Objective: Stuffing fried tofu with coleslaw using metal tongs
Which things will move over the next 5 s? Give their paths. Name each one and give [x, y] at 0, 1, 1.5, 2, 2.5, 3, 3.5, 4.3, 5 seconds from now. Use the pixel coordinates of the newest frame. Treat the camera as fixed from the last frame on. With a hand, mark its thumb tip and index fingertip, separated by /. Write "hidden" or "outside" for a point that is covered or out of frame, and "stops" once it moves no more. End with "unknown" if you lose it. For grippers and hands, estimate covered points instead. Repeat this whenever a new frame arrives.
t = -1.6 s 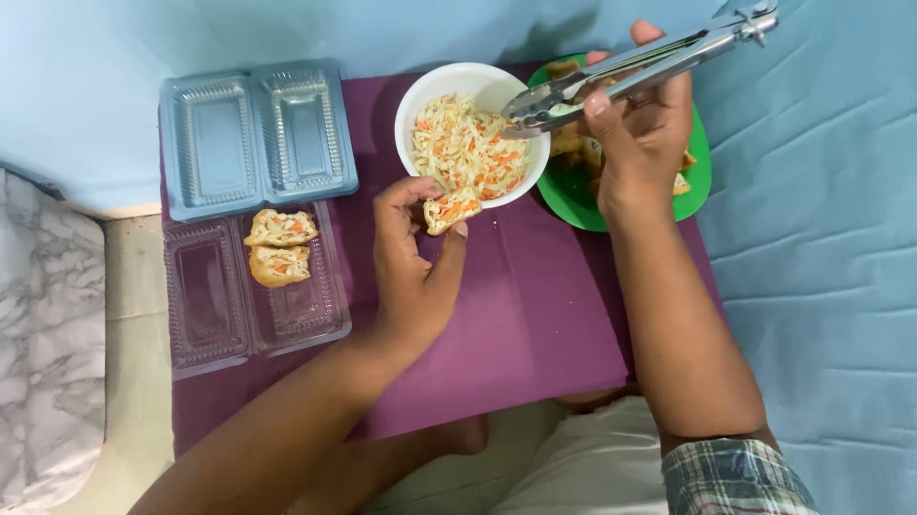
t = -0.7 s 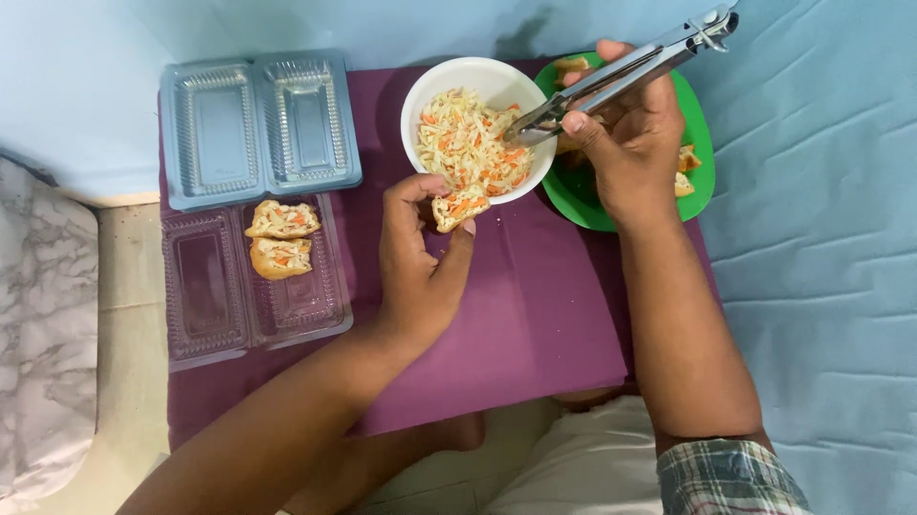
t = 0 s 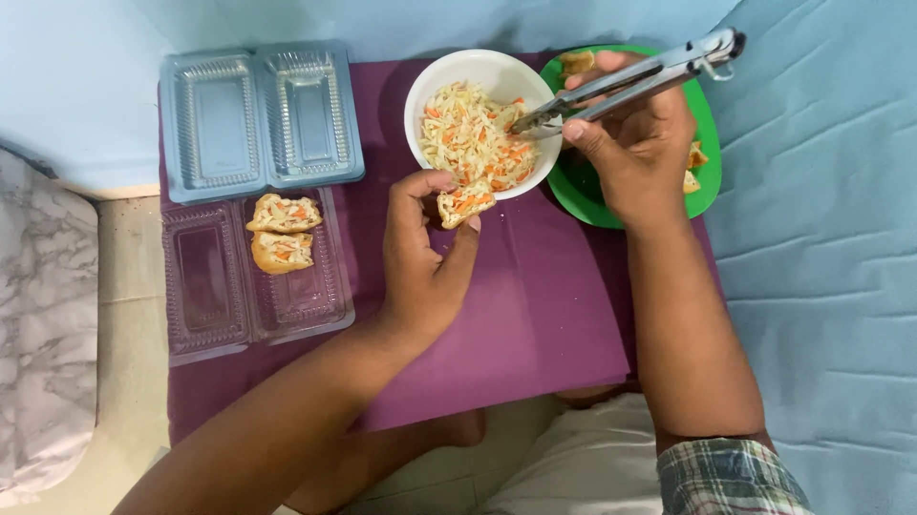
metal tongs: [628, 84] [640, 81] [627, 104] [625, 109] [632, 101] [625, 101] [627, 104] [641, 95] [614, 95]
stuffed fried tofu piece: [466, 205] [470, 202] [471, 206] [471, 207] [476, 200] [466, 190] stops
left hand: [468, 222]/[446, 180] [474, 217]/[450, 183] [479, 217]/[456, 180] [479, 215]/[473, 195] [479, 214]/[459, 182] [472, 203]/[454, 173] [466, 199]/[448, 169] [465, 198]/[446, 171] [467, 202]/[454, 181]
right hand: [565, 124]/[606, 58] [621, 99]/[647, 43] [595, 141]/[621, 71] [592, 152]/[615, 69] [606, 130]/[641, 55] [591, 140]/[622, 64] [587, 141]/[618, 69] [612, 129]/[644, 63] [591, 113]/[617, 65]

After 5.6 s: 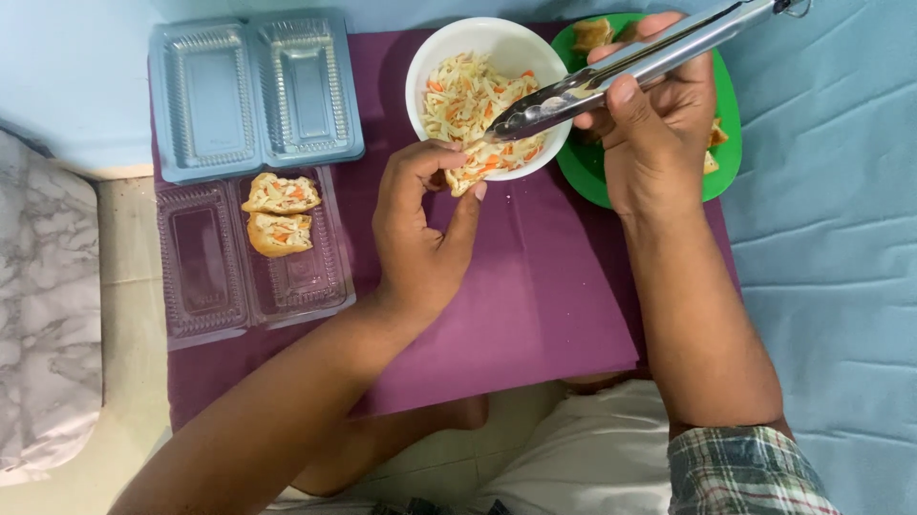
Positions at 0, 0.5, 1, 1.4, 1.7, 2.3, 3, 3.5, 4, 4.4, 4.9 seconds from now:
metal tongs: [638, 64] [669, 53] [661, 75] [654, 82] [664, 76] [664, 73] [658, 87] [659, 101] [682, 87] [676, 93] [680, 99]
right hand: [614, 81]/[647, 29] [645, 67]/[686, 11] [619, 123]/[655, 30] [602, 132]/[639, 48] [615, 122]/[654, 39] [616, 119]/[659, 38] [589, 137]/[634, 58] [577, 150]/[626, 77] [625, 137]/[673, 56] [621, 141]/[667, 59] [616, 155]/[673, 67]

